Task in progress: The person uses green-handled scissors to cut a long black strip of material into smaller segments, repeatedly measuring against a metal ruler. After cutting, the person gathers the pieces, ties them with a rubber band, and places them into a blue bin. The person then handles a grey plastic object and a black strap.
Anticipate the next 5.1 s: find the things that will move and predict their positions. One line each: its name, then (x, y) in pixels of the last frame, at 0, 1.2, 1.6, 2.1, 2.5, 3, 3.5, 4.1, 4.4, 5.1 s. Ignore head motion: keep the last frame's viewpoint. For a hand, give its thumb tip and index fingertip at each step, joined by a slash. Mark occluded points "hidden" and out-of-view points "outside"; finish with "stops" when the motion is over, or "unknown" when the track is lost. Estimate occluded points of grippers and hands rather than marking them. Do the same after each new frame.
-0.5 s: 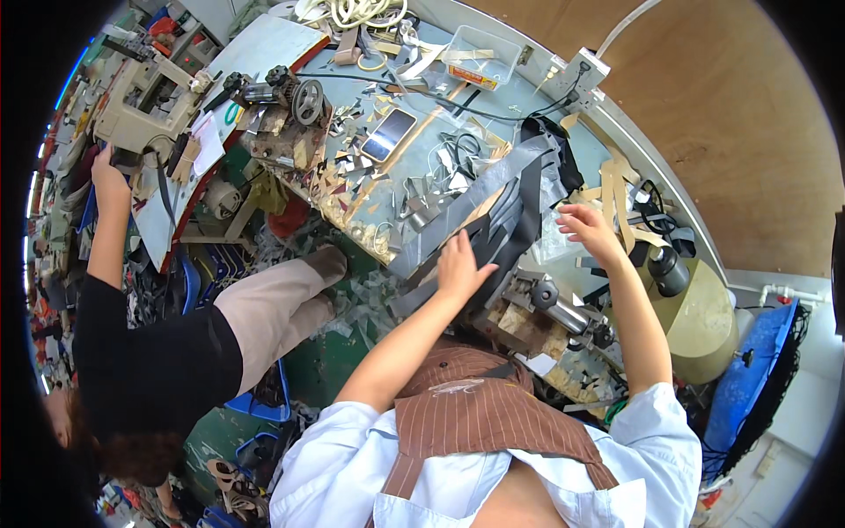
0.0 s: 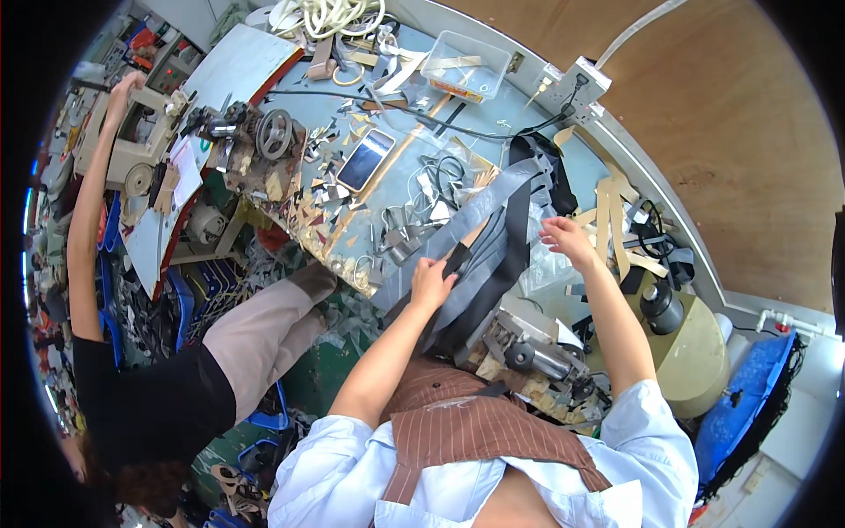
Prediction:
long black and grey strap: (491, 257) (347, 465) outside outside (321, 404) outside (423, 477) (466, 400) (498, 331) (495, 254)
left hand: (452, 276)/(444, 264) (375, 396)/(381, 359) outside/(373, 500) (403, 526)/(403, 511) (402, 480)/(385, 460) (408, 422)/(401, 403) outside (445, 386)/(445, 357) (483, 318)/(476, 300) (529, 233)/(523, 221)
right hand: (544, 221)/(541, 222) outside unknown

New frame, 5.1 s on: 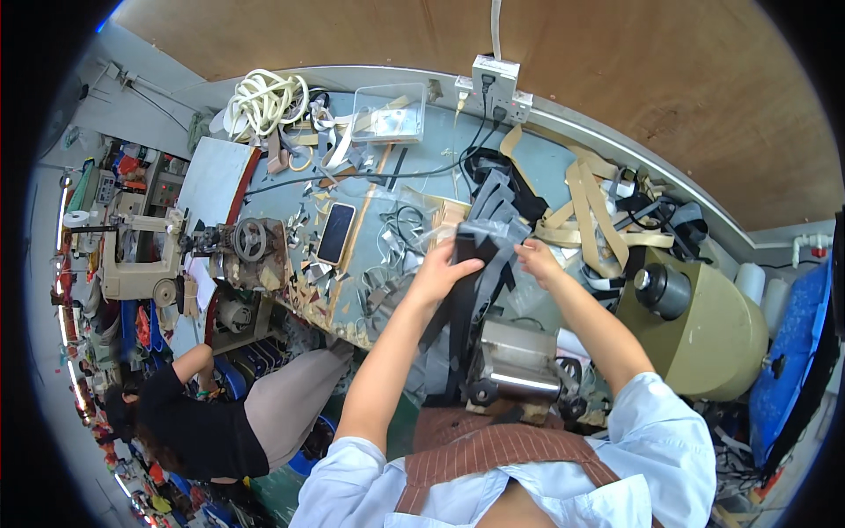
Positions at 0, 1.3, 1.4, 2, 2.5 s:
bundle of grey and black strips: (494, 244) (379, 312) (410, 303) (353, 409) (392, 440)
tied bundle of beige strips: (446, 222) (446, 222) (448, 271) (370, 366) outside
left hand: (480, 264)/(475, 251) (394, 304)/(378, 273) (418, 286)/(410, 260) (322, 375)/(341, 359) outside
right hand: (512, 244)/(515, 242) (478, 259)/(477, 262) (456, 246)/(457, 249) (374, 395)/(361, 359) outside

